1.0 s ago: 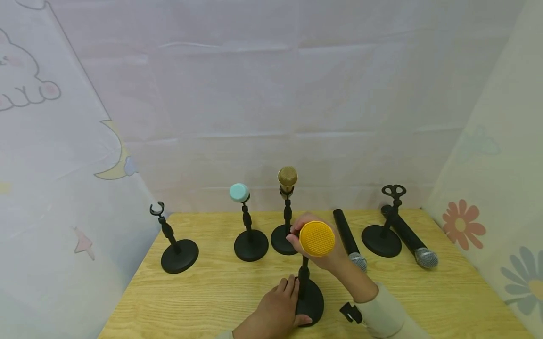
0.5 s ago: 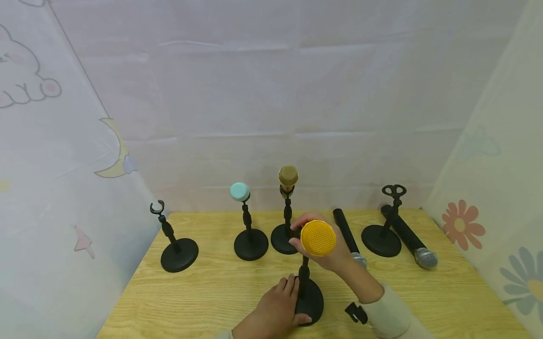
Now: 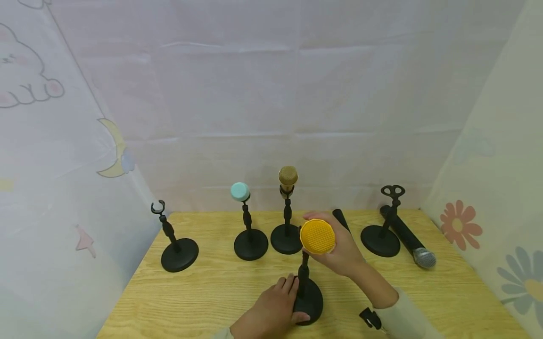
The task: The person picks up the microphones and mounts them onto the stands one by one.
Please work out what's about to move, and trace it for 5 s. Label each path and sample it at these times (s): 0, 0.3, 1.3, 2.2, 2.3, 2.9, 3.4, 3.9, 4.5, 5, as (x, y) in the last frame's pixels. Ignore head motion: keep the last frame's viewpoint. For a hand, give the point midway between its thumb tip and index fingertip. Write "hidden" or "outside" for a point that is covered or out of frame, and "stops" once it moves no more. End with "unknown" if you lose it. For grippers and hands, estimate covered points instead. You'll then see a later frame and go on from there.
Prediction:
left hand: (311, 301) (310, 300) (301, 288) (306, 272) (307, 272) (314, 273) stops
right hand: (311, 235) (322, 239) (314, 271) (309, 294) (309, 297) (309, 303) (313, 294) (327, 257) (323, 233) (307, 239)

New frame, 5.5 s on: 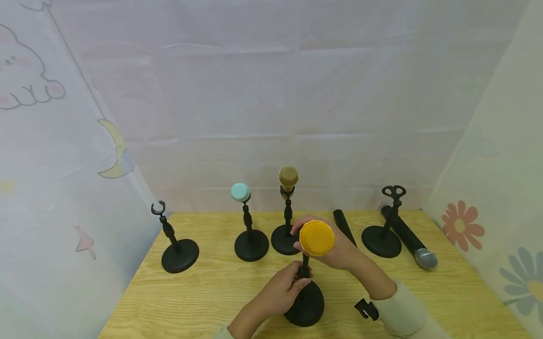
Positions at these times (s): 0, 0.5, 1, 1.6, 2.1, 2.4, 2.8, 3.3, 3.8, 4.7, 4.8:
yellow microphone: (316, 239) (317, 241) (315, 242) (318, 241) (316, 243) (316, 243) (316, 243) (315, 244) (315, 251) (314, 258) (314, 258)
right hand: (300, 242) (299, 242) (299, 242) (300, 243) (299, 244) (298, 245) (299, 245) (300, 245) (300, 249) (301, 256) (301, 257)

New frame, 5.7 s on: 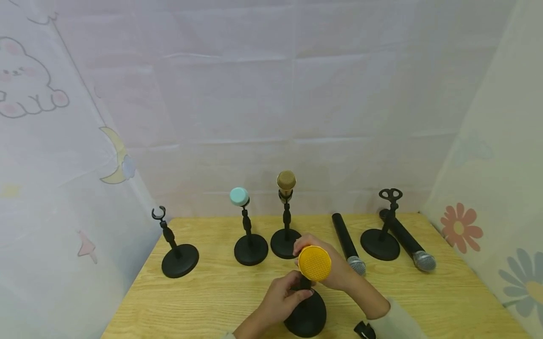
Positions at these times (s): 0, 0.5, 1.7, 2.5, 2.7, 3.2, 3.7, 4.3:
left hand: (318, 288) (316, 287) (312, 310) stops
right hand: (301, 260) (302, 260) (301, 259) (318, 256) (322, 261) (324, 286) (316, 309) (316, 312)

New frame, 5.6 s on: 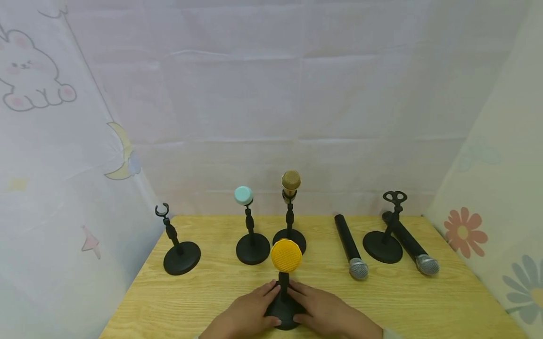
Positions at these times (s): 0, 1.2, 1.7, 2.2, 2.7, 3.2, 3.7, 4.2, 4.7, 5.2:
yellow microphone: (286, 255) (242, 249) (227, 241) (210, 227) (201, 215) (197, 206) (197, 200) (201, 193) stops
black microphone stand: (284, 296) (251, 292) (238, 284) (225, 270) (217, 259) (214, 250) (213, 242) (215, 235) stops
left hand: (287, 307) (256, 303) (243, 296) (229, 286) (221, 273) (220, 263) (220, 256) (221, 250) (218, 248) (198, 266)
right hand: (294, 307) (261, 302) (246, 295) (235, 284) (226, 272) (223, 263) (222, 255) (225, 249) (225, 253) (235, 261)

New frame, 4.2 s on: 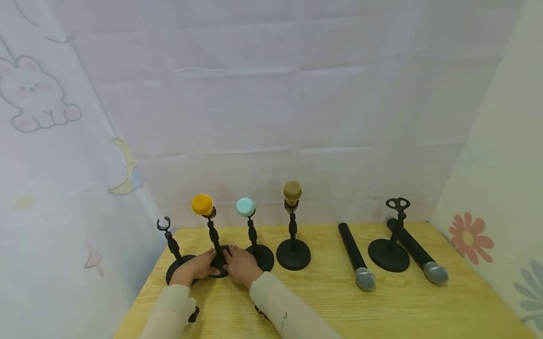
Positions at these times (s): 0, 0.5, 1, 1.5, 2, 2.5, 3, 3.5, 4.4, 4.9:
black microphone stand: (178, 256) (178, 256) (178, 256) (179, 257) (178, 257) (178, 257) (179, 258) (178, 258) (178, 264) (182, 272)
left hand: (224, 262) (221, 261) (200, 281) (186, 275) (186, 273) (186, 271) (188, 270) (188, 272) (188, 278) (192, 286)
right hand: (228, 262) (228, 266) (238, 275) (266, 280) (311, 255) (348, 240) (360, 246) (361, 251) (355, 257) (354, 257)

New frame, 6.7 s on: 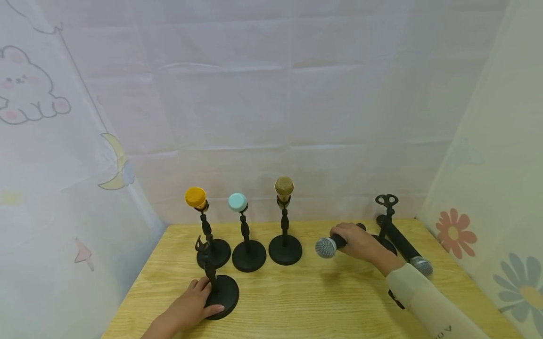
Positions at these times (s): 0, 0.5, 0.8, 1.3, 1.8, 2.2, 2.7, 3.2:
black microphone stand: (213, 280) (227, 281) (234, 280) (248, 280) (264, 278) (270, 278) (277, 280) (283, 283)
black microphone with silver head: (339, 240) (337, 237) (334, 238) (329, 239) (326, 236) (320, 233) stops
left hand: (223, 299) (236, 299) (243, 298) (258, 297) (273, 297) (279, 296) (285, 298) (291, 300)
right hand: (339, 247) (337, 243) (333, 241) (328, 242) (324, 237) (317, 233) (315, 230) (312, 230)

